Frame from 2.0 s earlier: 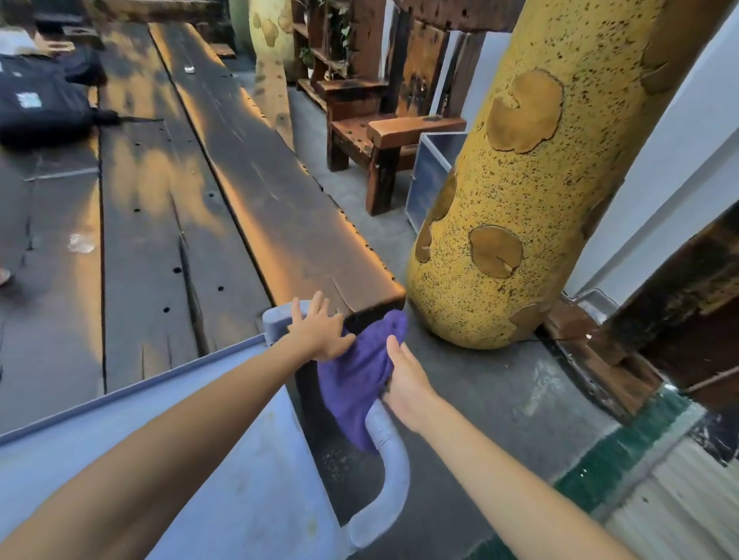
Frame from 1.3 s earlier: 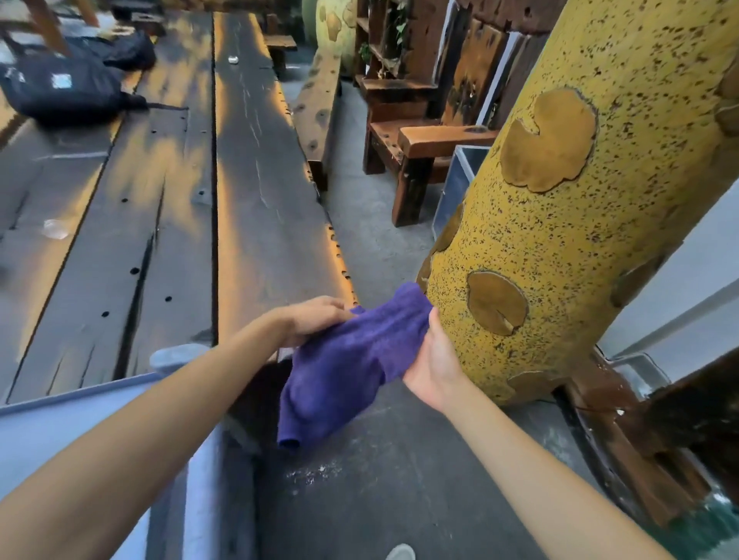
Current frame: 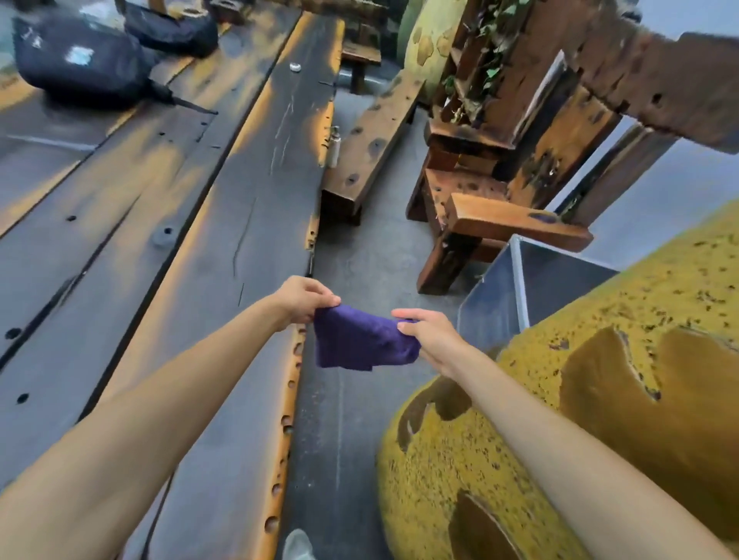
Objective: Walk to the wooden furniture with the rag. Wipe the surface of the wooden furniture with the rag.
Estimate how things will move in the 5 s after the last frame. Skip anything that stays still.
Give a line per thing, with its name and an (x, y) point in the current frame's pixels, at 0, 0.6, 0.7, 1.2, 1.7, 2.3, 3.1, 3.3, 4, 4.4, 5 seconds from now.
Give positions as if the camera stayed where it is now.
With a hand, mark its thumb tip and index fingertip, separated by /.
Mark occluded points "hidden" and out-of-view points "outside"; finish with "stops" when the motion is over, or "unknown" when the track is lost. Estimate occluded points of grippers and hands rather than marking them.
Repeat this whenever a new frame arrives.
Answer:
purple rag: (363, 339) (320, 267) (322, 249) (375, 192) (424, 151) (494, 112) (570, 40) (587, 12) (602, 12) outside outside
left hand: (340, 305)/(335, 308) (302, 247)/(294, 252) (306, 236)/(293, 242) (351, 173)/(354, 177) (410, 134)/(411, 137) (487, 95)/(489, 99) (566, 33)/(570, 35) (584, 10)/(590, 7) (598, 11)/outside outside (591, 23)/(589, 28)
right hand: (401, 336)/(392, 322) (339, 251)/(352, 247) (343, 239)/(363, 233) (402, 187)/(402, 194) (451, 151)/(448, 156) (519, 115)/(515, 113) (590, 40)/(590, 36) (604, 14)/(612, 5) (597, 24)/(608, 4) outside outside

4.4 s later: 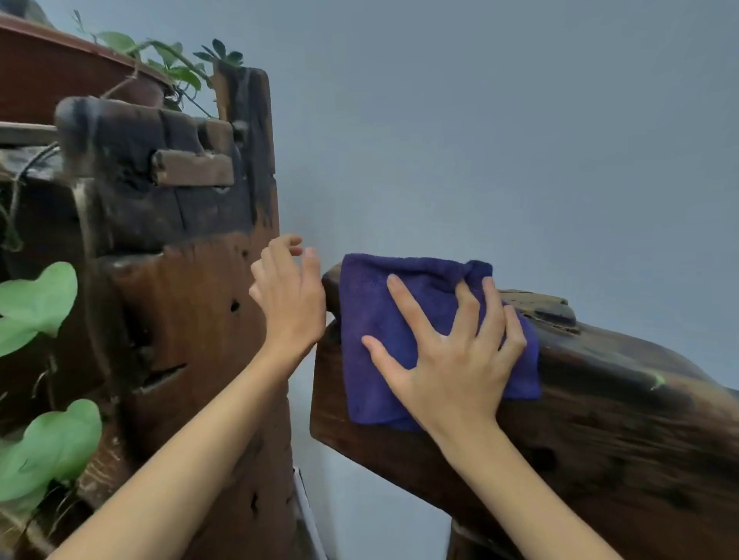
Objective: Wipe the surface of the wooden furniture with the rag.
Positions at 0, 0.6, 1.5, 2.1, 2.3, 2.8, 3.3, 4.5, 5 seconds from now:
purple rag: (430, 335) (416, 295) (393, 338) (374, 411) (407, 282) (428, 417) (332, 313) (595, 487) (635, 391)
left hand: (305, 254)/(307, 248) (349, 347)/(365, 367) (346, 359)/(360, 370) (345, 364)/(354, 373) (346, 361)/(356, 375) (342, 359)/(363, 376) (311, 380)/(349, 397) (452, 260)/(435, 273) (453, 263)/(432, 273)
right hand: (375, 330)/(409, 272) (413, 271)/(406, 282) (366, 328)/(391, 302) (336, 425)/(351, 404) (392, 284)/(405, 256) (401, 410)/(418, 388) (315, 304)/(335, 302) (550, 502)/(585, 455) (592, 299)/(586, 318)

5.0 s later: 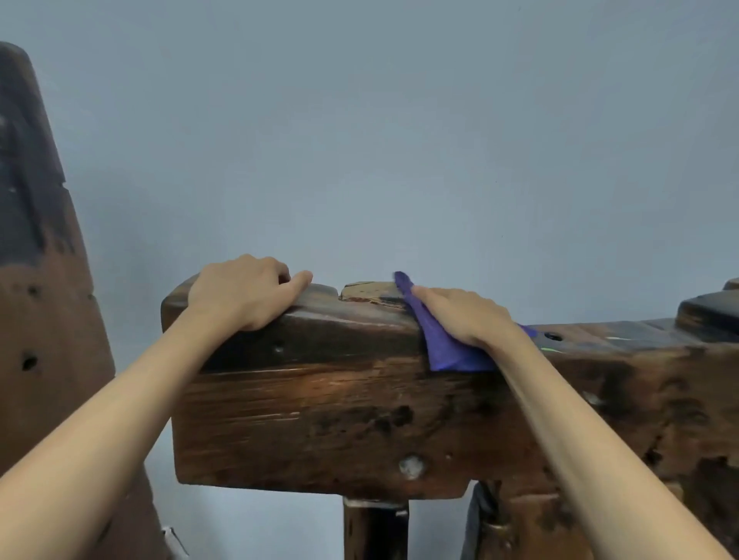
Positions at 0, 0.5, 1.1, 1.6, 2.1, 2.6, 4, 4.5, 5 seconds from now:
purple rag: (453, 343) (444, 346) (376, 315) (461, 361) (451, 365) (388, 339) (432, 324) (380, 320) (412, 351)
left hand: (305, 267)/(288, 279) (304, 264)/(281, 290) (283, 237)/(267, 260) (296, 241)/(269, 285) (288, 257)/(267, 280) (283, 253)/(265, 284) (291, 258)/(270, 284) (289, 262)/(270, 278) (319, 289)/(275, 280)
right hand: (417, 280)/(416, 296) (424, 346)/(418, 301) (364, 294)/(372, 272) (455, 271)/(450, 275) (405, 315)/(400, 298) (378, 312)/(365, 285) (371, 273)/(381, 296) (309, 271)/(326, 296) (384, 361)/(403, 308)

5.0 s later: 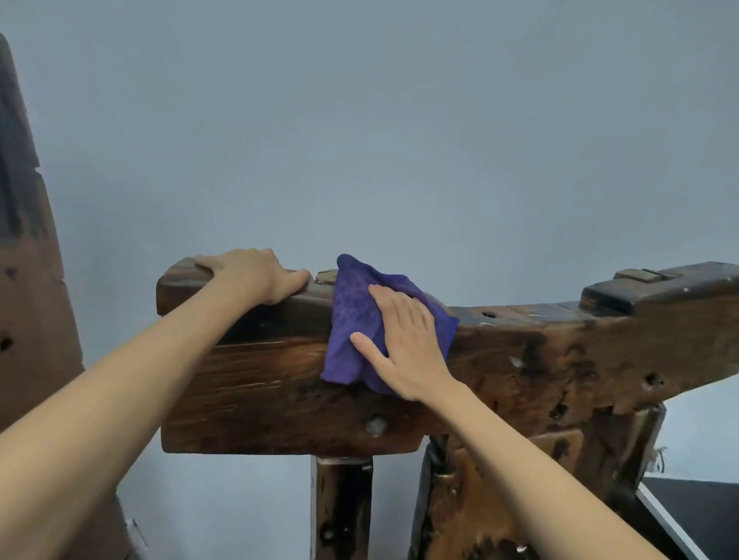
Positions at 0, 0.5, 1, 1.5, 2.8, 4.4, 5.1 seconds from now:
purple rag: (381, 323) (443, 335) (508, 329) (575, 335) (533, 361) (449, 393) (583, 452)
left hand: (300, 273)/(257, 266) (445, 278)/(414, 288) (454, 275)/(421, 288) (448, 289)/(423, 301) (454, 283)/(417, 295) (459, 275)/(426, 304) (556, 384)/(541, 385)
right hand: (358, 331)/(373, 288) (434, 300)/(429, 307) (489, 302)/(486, 306) (581, 303)/(570, 309) (545, 351)/(548, 317) (449, 398)/(439, 368) (598, 422)/(598, 385)

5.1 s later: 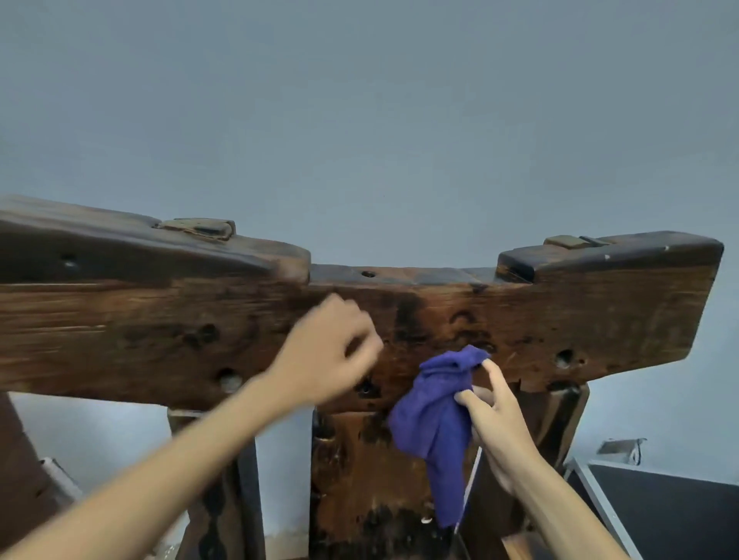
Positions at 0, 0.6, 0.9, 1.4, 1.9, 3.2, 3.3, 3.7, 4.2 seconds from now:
purple rag: (438, 423) (382, 439) (338, 451) (292, 475) (288, 483) (390, 350) (360, 373) (433, 358) (365, 371)
left hand: (379, 344)/(371, 345) (350, 421)/(351, 409) (353, 390)/(357, 384) (278, 383)/(277, 409) (305, 386)/(309, 410) (337, 299)/(324, 304) (322, 270)/(307, 280) (317, 251)/(289, 250) (309, 240)/(285, 247)
right hand: (459, 392)/(469, 353) (402, 432)/(433, 408) (360, 468)/(402, 401) (347, 461)/(358, 426) (336, 501)/(318, 531) (344, 324)/(366, 292) (317, 354)/(332, 316) (409, 345)/(405, 309) (325, 396)/(304, 371)

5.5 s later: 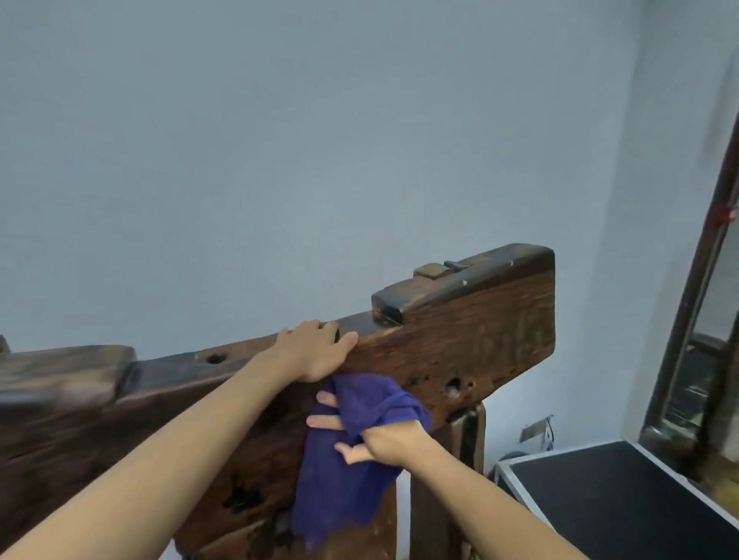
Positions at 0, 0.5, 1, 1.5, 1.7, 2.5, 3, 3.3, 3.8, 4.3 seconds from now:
purple rag: (352, 450) (496, 360) (517, 332) (429, 426) (509, 367) (478, 298) (378, 345) (381, 348) (362, 354) (373, 361)
left hand: (352, 332)/(334, 338) (395, 285)/(382, 305) (405, 283)/(379, 310) (405, 281)/(376, 324) (405, 280)/(387, 330) (369, 260)/(383, 292) (267, 235)/(296, 261) (265, 299)/(267, 349) (261, 295)/(272, 350) (264, 301)/(270, 347)
right hand: (336, 442)/(311, 412) (490, 335)/(500, 300) (531, 306)/(552, 283) (419, 415)/(413, 376) (499, 344)/(502, 312) (426, 261)/(419, 252) (292, 329)/(290, 319) (328, 331)/(346, 307) (329, 313)/(342, 331) (327, 317)/(337, 333)

